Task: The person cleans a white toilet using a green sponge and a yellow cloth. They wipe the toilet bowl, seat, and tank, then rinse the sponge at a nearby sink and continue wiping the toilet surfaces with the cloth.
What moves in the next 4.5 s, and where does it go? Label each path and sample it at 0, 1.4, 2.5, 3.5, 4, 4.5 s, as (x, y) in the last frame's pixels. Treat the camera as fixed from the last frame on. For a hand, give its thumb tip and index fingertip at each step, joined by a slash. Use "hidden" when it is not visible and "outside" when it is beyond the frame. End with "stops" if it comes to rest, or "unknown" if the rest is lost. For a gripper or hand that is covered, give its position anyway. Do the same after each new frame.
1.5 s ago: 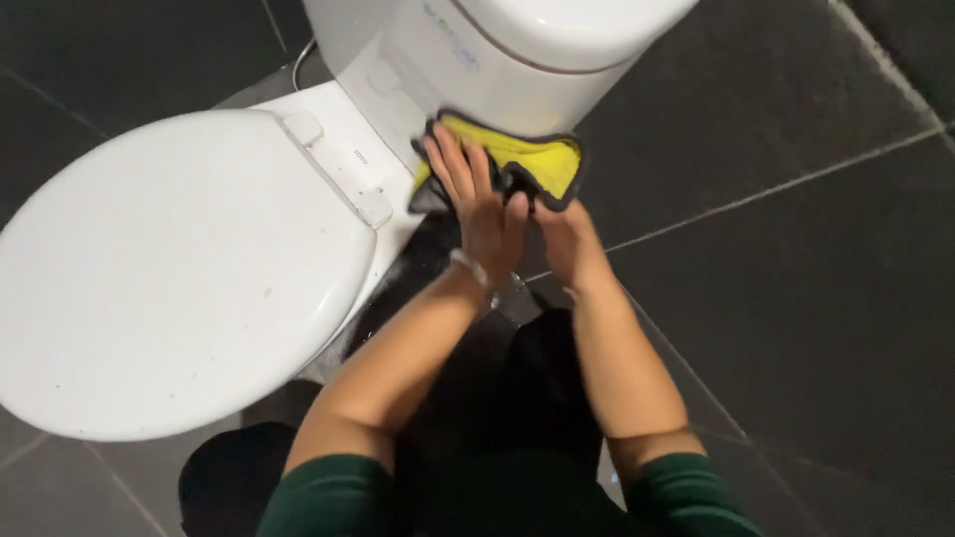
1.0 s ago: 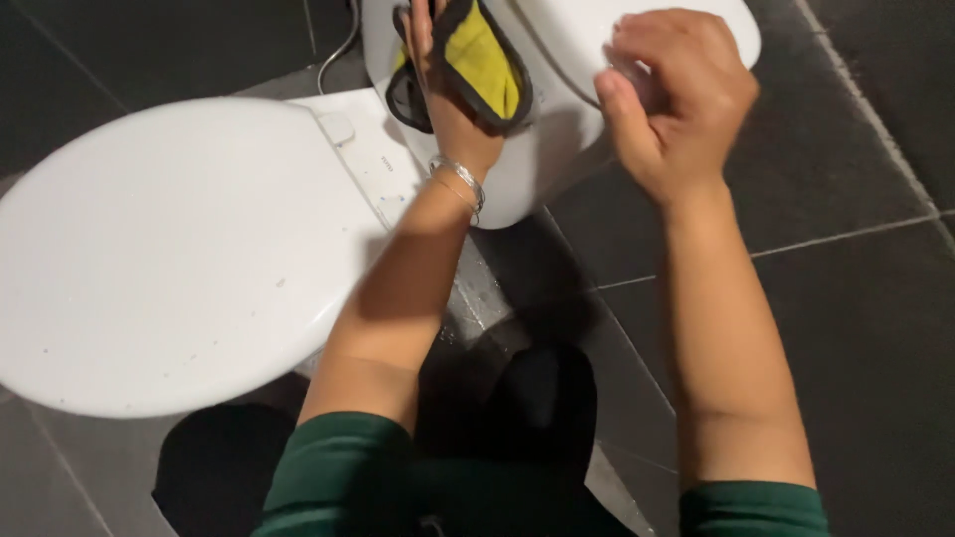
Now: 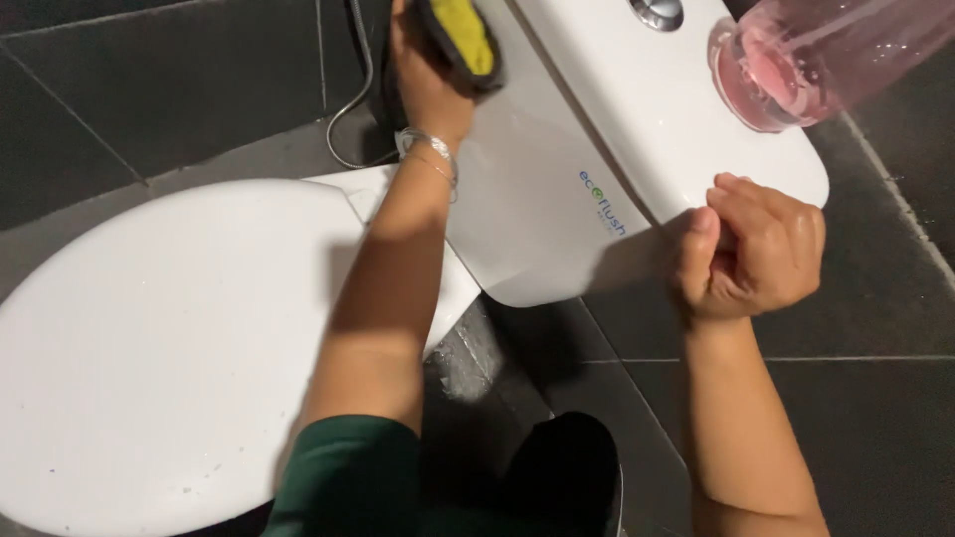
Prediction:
yellow and grey cloth: (454, 42) (541, 240) (455, 199) (388, 153) (451, 253) (421, 247)
left hand: (469, 47)/(415, 1) (566, 258)/(548, 204) (463, 202)/(427, 179) (403, 160)/(392, 151) (468, 266)/(465, 246) (451, 266)/(432, 237)
right hand: (699, 199)/(710, 195) (625, 184)/(637, 131) (595, 193)/(591, 116) (594, 174)/(605, 158) unknown

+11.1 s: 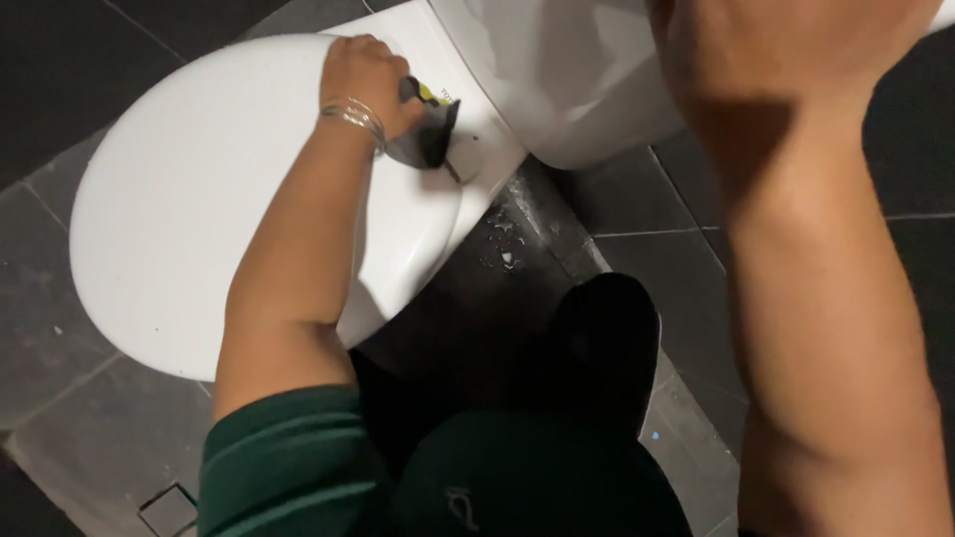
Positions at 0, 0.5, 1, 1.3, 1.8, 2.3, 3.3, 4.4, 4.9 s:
yellow and grey cloth: (419, 119) (336, 62) (246, 95) (335, 144) (324, 74) (161, 120) (130, 305) (399, 287) (467, 267)
left hand: (418, 105)/(396, 79) (331, 57)/(289, 26) (252, 104)/(180, 62) (342, 161)/(288, 104) (324, 89)/(293, 33) (168, 141)/(114, 117) (159, 320)/(109, 326) (432, 319)/(419, 308) (406, 310)/(399, 310)

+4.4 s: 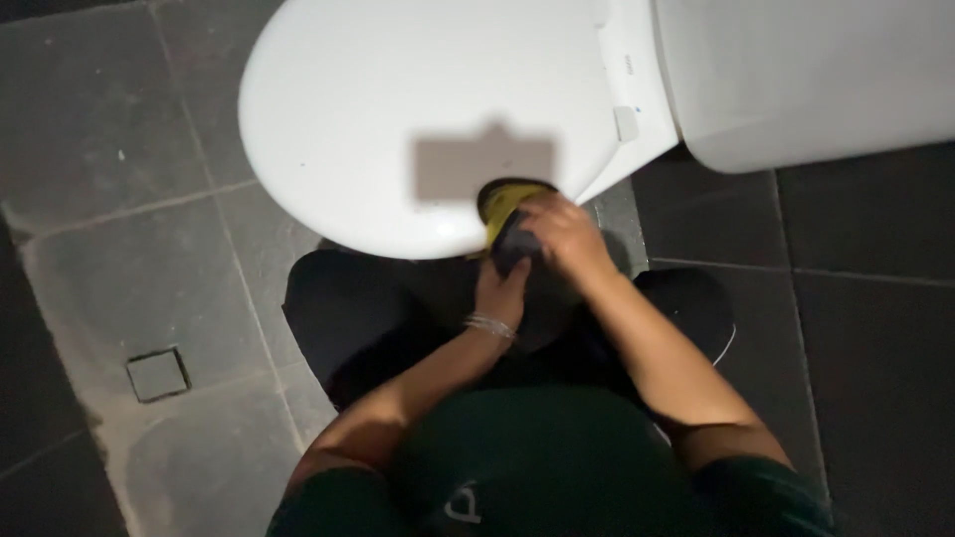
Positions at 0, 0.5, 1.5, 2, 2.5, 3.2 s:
yellow and grey cloth: (513, 221) (619, 212) (524, 127) (435, 80) (369, 132) (493, 180)
left hand: (526, 264)/(509, 252) (554, 228)/(541, 229) (532, 193)/(525, 131) (424, 151)/(402, 101) (369, 211)/(312, 167) (491, 249)/(480, 193)
right hand: (545, 236)/(527, 223) (689, 200)/(689, 183) (525, 136)/(580, 86) (412, 102)/(442, 28) (347, 179)/(344, 101) (488, 218)/(496, 159)

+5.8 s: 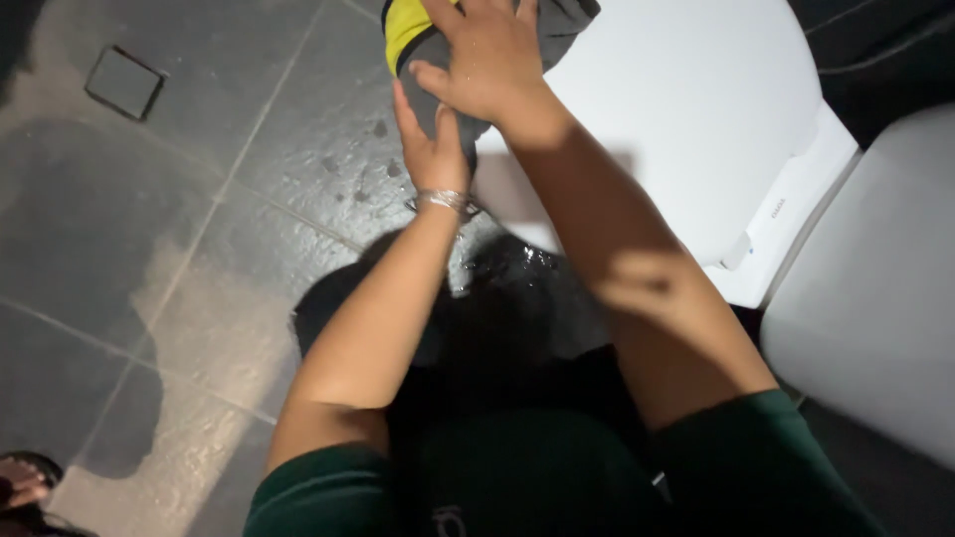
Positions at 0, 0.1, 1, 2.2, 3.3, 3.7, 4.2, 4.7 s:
yellow and grey cloth: (455, 52) (462, 63) (614, 220) (536, 146) (621, 123) (540, 18) outside (429, 19)
left hand: (446, 104)/(396, 79) (452, 126)/(402, 102) (577, 318)/(550, 267) (502, 264)/(468, 206) (592, 195)/(584, 103) (525, 88)/outside (448, 28)/outside (428, 157)/(434, 145)

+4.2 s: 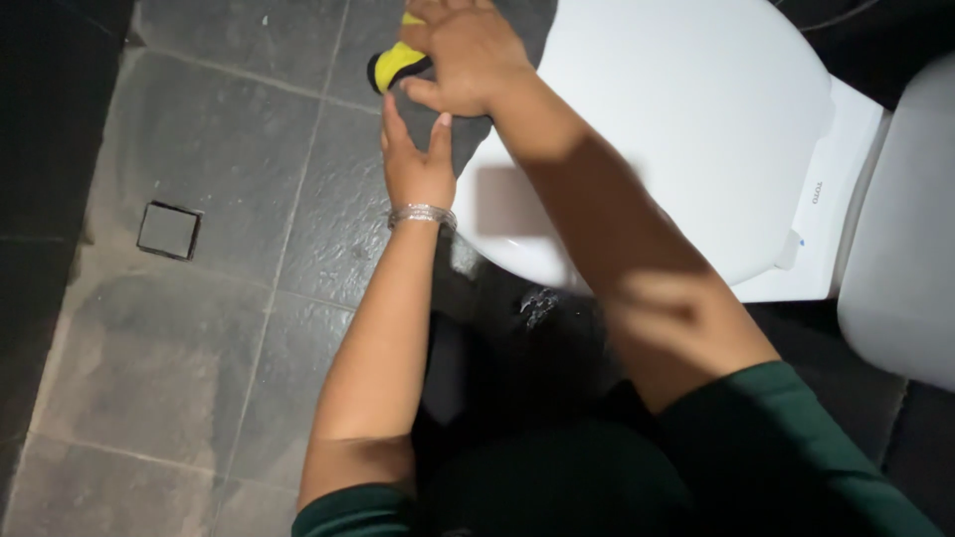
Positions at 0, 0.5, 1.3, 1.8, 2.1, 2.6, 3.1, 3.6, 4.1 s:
yellow and grey cloth: (455, 75) (427, 117) (565, 289) (698, 296) (769, 287) (770, 290) (794, 245) (750, 223) (788, 189)
left hand: (447, 121)/(387, 95) (454, 233)/(455, 217) (642, 353)/(636, 330) (632, 389)/(631, 341) (629, 387)/(633, 338) (626, 381)/(627, 335) (634, 382)/(641, 336) (633, 382)/(641, 334) (779, 302)/(810, 223)
right hand: (411, 92)/(404, 38) (403, 209)/(411, 193) (560, 325)/(558, 311) (660, 331)/(652, 313) (716, 308)/(720, 295) (735, 305)/(744, 300) (899, 225)/(916, 213) (789, 182)/(786, 163) (800, 152)/(826, 116)

